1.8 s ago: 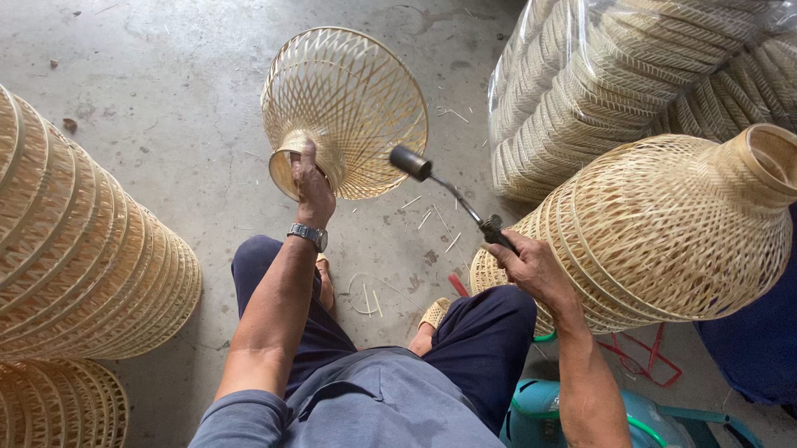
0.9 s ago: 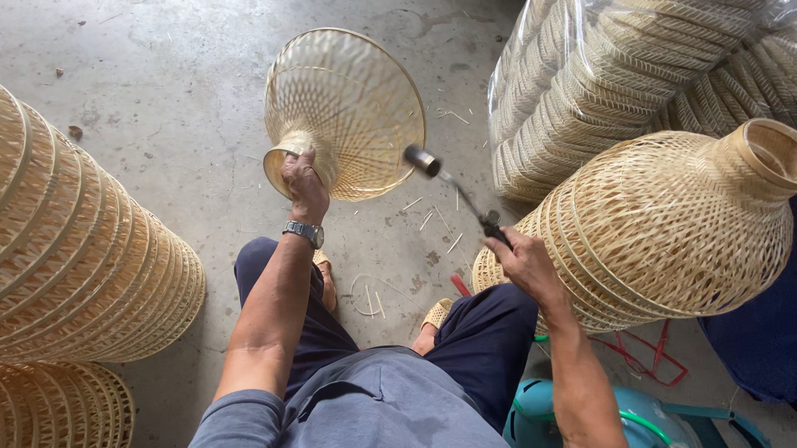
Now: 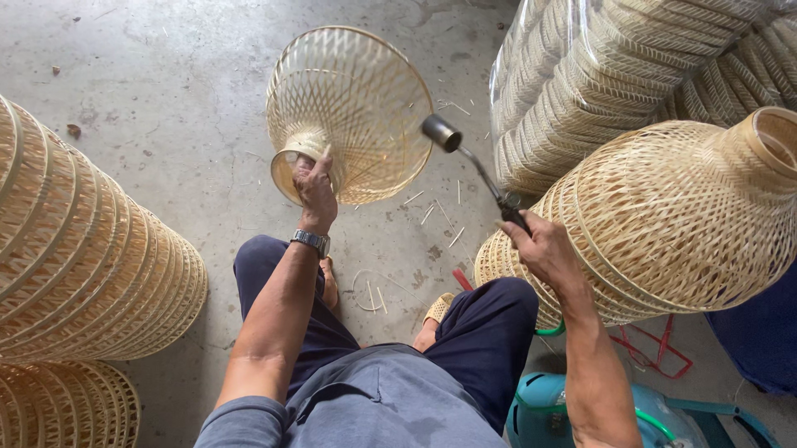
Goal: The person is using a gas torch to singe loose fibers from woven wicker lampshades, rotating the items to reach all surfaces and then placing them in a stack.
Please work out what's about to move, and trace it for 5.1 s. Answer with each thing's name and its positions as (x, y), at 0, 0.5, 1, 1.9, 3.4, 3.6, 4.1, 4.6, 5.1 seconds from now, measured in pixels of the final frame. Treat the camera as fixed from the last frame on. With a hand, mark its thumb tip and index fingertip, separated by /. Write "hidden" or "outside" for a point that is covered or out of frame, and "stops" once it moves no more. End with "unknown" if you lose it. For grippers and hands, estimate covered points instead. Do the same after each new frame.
woven wicker lampshade: (346, 117) (344, 116) (339, 119) (334, 120) (341, 91) (330, 101) (319, 127) (338, 98) (345, 86)
gas torch with green hose: (483, 174) (467, 183) (474, 188) (466, 179) (486, 144) (481, 160) (475, 174) (487, 125) (522, 108)
left hand: (327, 150)/(321, 132) (329, 154)/(317, 137) (326, 148)/(324, 135) (327, 156)/(327, 150) (328, 166)/(323, 169) (328, 159)/(324, 160) (316, 158)/(320, 157) (330, 173)/(323, 174) (311, 181)/(319, 167)
right hand: (506, 224)/(507, 231) (490, 230)/(492, 231) (501, 233)/(502, 237) (485, 223)/(489, 223) (533, 191)/(524, 188) (522, 207)/(515, 203) (514, 220)/(511, 214) (527, 170)/(522, 168) (561, 164)/(558, 165)

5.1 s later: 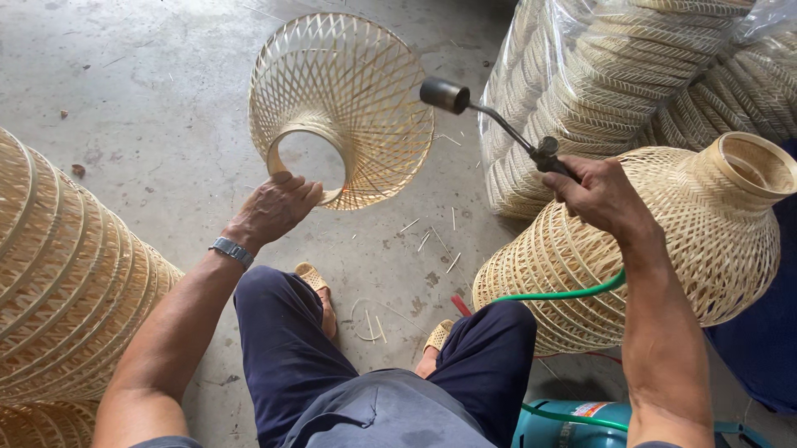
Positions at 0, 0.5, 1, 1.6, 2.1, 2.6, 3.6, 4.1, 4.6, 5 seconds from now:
woven wicker lampshade: (339, 112) (346, 124) (333, 122) (320, 108) (282, 109) (325, 144) (362, 144) (336, 165) (412, 197) (428, 203)
gas torch with green hose: (506, 127) (473, 105) (479, 144) (476, 179) (512, 182) (511, 127) (466, 122) (507, 83) (511, 96) (516, 108)
left hand: (308, 202)/(315, 189) (317, 204)/(320, 197) (315, 185)/(317, 176) (270, 165)/(275, 155) (225, 177)/(234, 161) (220, 179)/(249, 164) (278, 185)/(294, 177) (291, 213)/(307, 197) (288, 223)/(313, 204) (331, 213)/(323, 190)
right hand: (546, 178)/(543, 179) (514, 144)/(516, 139) (517, 191)/(522, 190) (514, 227)/(516, 216) (550, 225)/(555, 246) (544, 172)/(549, 195) (498, 163)/(508, 172) (492, 145)/(496, 156) (501, 160)/(519, 160) (524, 169)/(538, 174)

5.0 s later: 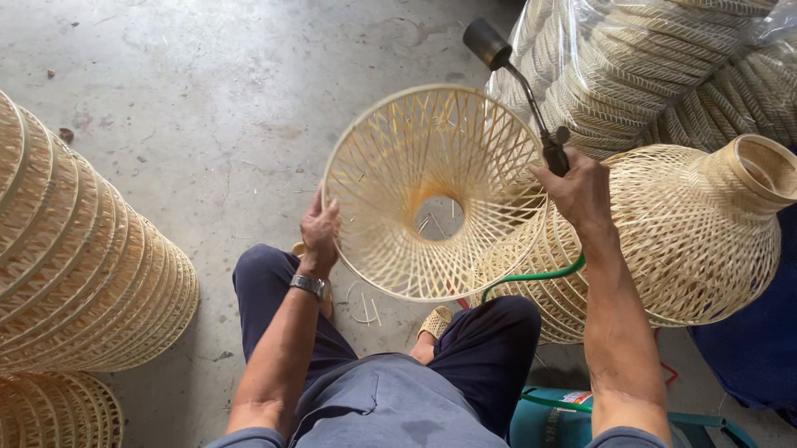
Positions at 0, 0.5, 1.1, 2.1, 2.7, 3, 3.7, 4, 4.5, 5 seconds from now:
woven wicker lampshade: (436, 195) (368, 111) (335, 57) (416, 67) (419, 70) (416, 66) (358, 50) (346, 51) (399, 77) (410, 83)
gas torch with green hose: (532, 103) (462, 164) (468, 180) (420, 144) (458, 97) (443, 121) (442, 180) (483, 146) (466, 93) (446, 98)
left hand: (336, 199)/(329, 176) (282, 115)/(266, 73) (222, 55)/(205, 2) (294, 71)/(280, 31) (290, 73)/(277, 34) (288, 74)/(274, 35) (232, 56)/(213, 15) (212, 53)/(186, 7) (270, 75)/(251, 38) (290, 80)/(269, 43)
right hand: (536, 166)/(549, 172) (479, 209)/(487, 208) (482, 237)/(487, 222) (443, 193)/(453, 183) (468, 160)/(483, 149) (457, 176)/(470, 176) (470, 230)/(474, 225) (494, 201)/(500, 212) (483, 165)/(488, 154) (461, 166)/(472, 153)

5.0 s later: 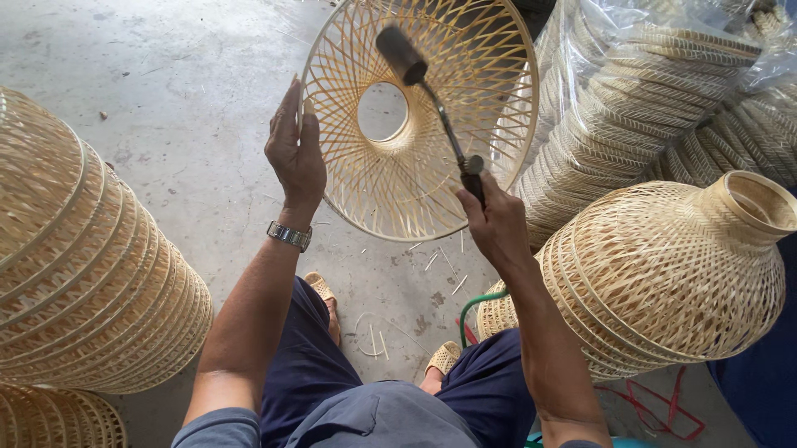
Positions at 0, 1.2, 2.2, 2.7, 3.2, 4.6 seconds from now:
woven wicker lampshade: (416, 117) (344, 91) (394, 208) (445, 226) (371, 116) (355, 96)
gas torch with green hose: (448, 129) (478, 186) (716, 220) (691, 207) (499, 201) (403, 163)
left hand: (310, 114)/(294, 84) (243, 88)/(224, 50) (263, 246)/(260, 224) (285, 230)/(296, 206) (247, 111)/(233, 83) (237, 108)/(221, 75)
right hand: (463, 190)/(472, 178) (488, 245)/(494, 246) (693, 287)/(692, 275) (669, 269)/(663, 259) (527, 270)/(523, 265) (427, 210)/(435, 207)

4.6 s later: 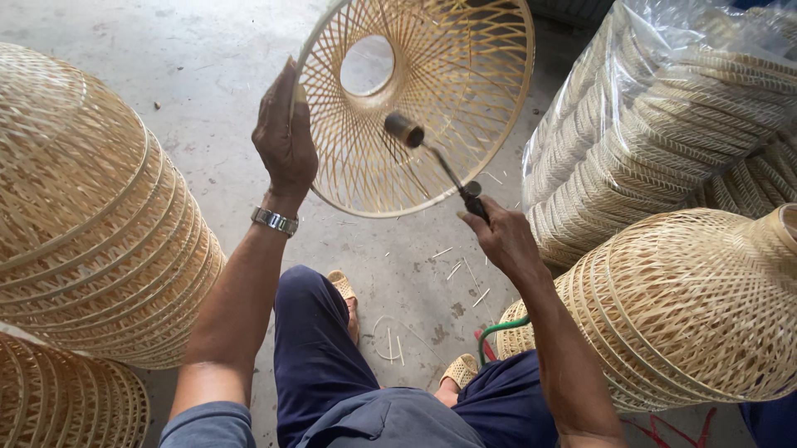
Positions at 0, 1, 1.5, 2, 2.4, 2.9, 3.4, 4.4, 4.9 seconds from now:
woven wicker lampshade: (411, 97) (403, 230) (443, 251) (407, 160) (391, 125) (310, 114) outside outside outside
gas torch with green hose: (446, 167) (434, 141) (542, 177) (579, 196) (563, 188) (537, 193) (492, 173) hidden hidden
left hand: (299, 99)/(289, 67) (418, 258)/(409, 232) (370, 263)/(377, 258) (354, 190)/(355, 180) (329, 140)/(328, 140) (219, 70)/(200, 87) outside outside outside
right hand: (465, 215)/(473, 214) (421, 200)/(424, 199) (503, 244)/(510, 236) (537, 245)/(540, 247) (527, 241)/(531, 244) (510, 242)/(515, 243) (470, 222)/(477, 228) unknown

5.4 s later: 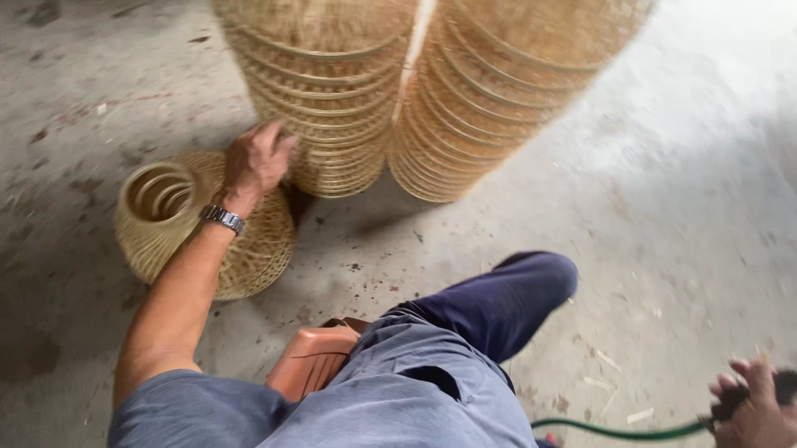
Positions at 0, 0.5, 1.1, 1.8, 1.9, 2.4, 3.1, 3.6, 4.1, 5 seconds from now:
gas torch with green hose: (766, 388) outside outside outside outside outside outside outside outside outside
woven wicker lampshade: outside outside outside outside outside outside outside outside outside (781, 273)
left hand: (296, 138)/(287, 123) (762, 261)/(778, 274) outside outside outside outside outside outside outside (747, 218)/(752, 223)
right hand: (741, 361)/(742, 372) outside outside outside outside outside outside outside outside outside

